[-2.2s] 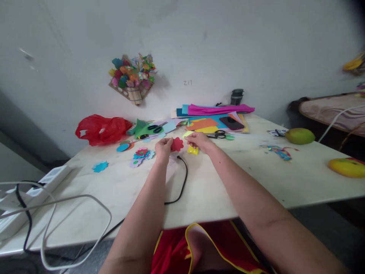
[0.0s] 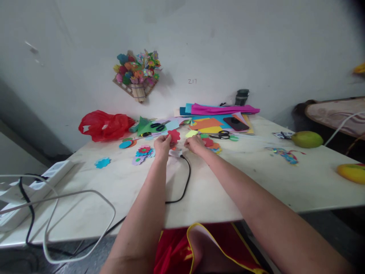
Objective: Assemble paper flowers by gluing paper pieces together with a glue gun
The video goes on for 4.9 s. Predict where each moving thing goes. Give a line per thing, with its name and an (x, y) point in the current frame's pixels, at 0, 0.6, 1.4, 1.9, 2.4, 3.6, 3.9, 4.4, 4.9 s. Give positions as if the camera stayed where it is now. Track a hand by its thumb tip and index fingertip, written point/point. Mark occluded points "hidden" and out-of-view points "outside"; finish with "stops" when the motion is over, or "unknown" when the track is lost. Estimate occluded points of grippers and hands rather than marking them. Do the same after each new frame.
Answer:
red paper flower: (174, 137) (163, 133) (160, 133) (171, 137) (174, 139) stops
white hot glue gun: (176, 152) (172, 150) (181, 134) (195, 129) stops
left hand: (172, 134)/(171, 137) (160, 131)/(161, 133) (157, 133)/(156, 133) (169, 137)/(169, 138) (173, 140)/(173, 139) stops
right hand: (185, 145)/(184, 145) (174, 146)/(175, 145) (182, 141)/(183, 139) (188, 139)/(192, 142) (188, 138)/(193, 144) (187, 140)/(195, 145) stops

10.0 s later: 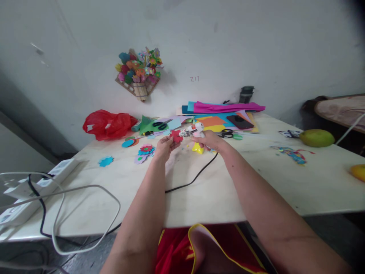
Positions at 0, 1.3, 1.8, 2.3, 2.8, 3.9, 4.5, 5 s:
red paper flower: (176, 137) (172, 133) (161, 126) (167, 128) (173, 134) (178, 136) (179, 137) (181, 138)
white hot glue gun: (197, 129) (200, 124) (179, 144) (171, 149) (177, 152) stops
left hand: (174, 136)/(174, 137) (170, 134)/(169, 135) (160, 128)/(158, 130) (166, 130)/(163, 133) (172, 133)/(169, 136) (177, 135)/(174, 137) (178, 136)/(175, 138) (179, 137)/(177, 139)
right hand: (189, 139)/(199, 144) (194, 131)/(199, 137) (183, 147)/(181, 144) (175, 146)/(175, 147) (186, 145)/(187, 146) (191, 132)/(192, 135) (189, 131)/(189, 134) (185, 134)/(182, 133)

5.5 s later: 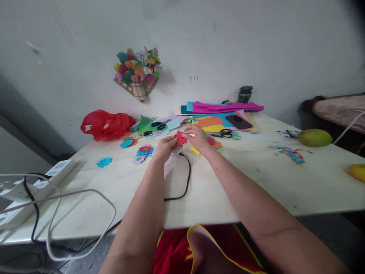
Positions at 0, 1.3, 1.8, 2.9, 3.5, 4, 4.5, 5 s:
right hand: (183, 135)/(181, 136) (187, 129)/(187, 131) (183, 134)/(186, 138) unknown

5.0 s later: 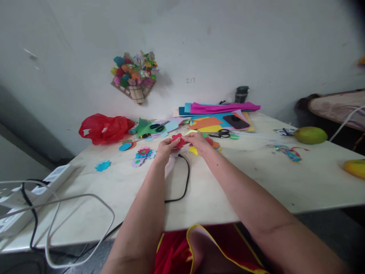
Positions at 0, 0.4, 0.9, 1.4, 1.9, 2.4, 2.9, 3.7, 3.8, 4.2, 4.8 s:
left hand: (181, 138)/(180, 141) (182, 139)/(179, 141) (174, 134)/(176, 141) (177, 134)/(175, 142) (177, 135)/(174, 142) (177, 134)/(175, 142) (179, 134)/(177, 143) (175, 134)/(172, 142) (174, 134)/(172, 142) (172, 133)/(171, 141) (172, 133)/(169, 140)
right hand: (182, 137)/(184, 140) (181, 138)/(184, 141) (181, 136)/(185, 140) (177, 137)/(182, 141) (178, 135)/(181, 141) (178, 136)/(183, 141) (179, 139)/(183, 142) (186, 129)/(186, 134) (187, 129)/(189, 134) (183, 130)/(186, 137) (180, 134)/(182, 139)

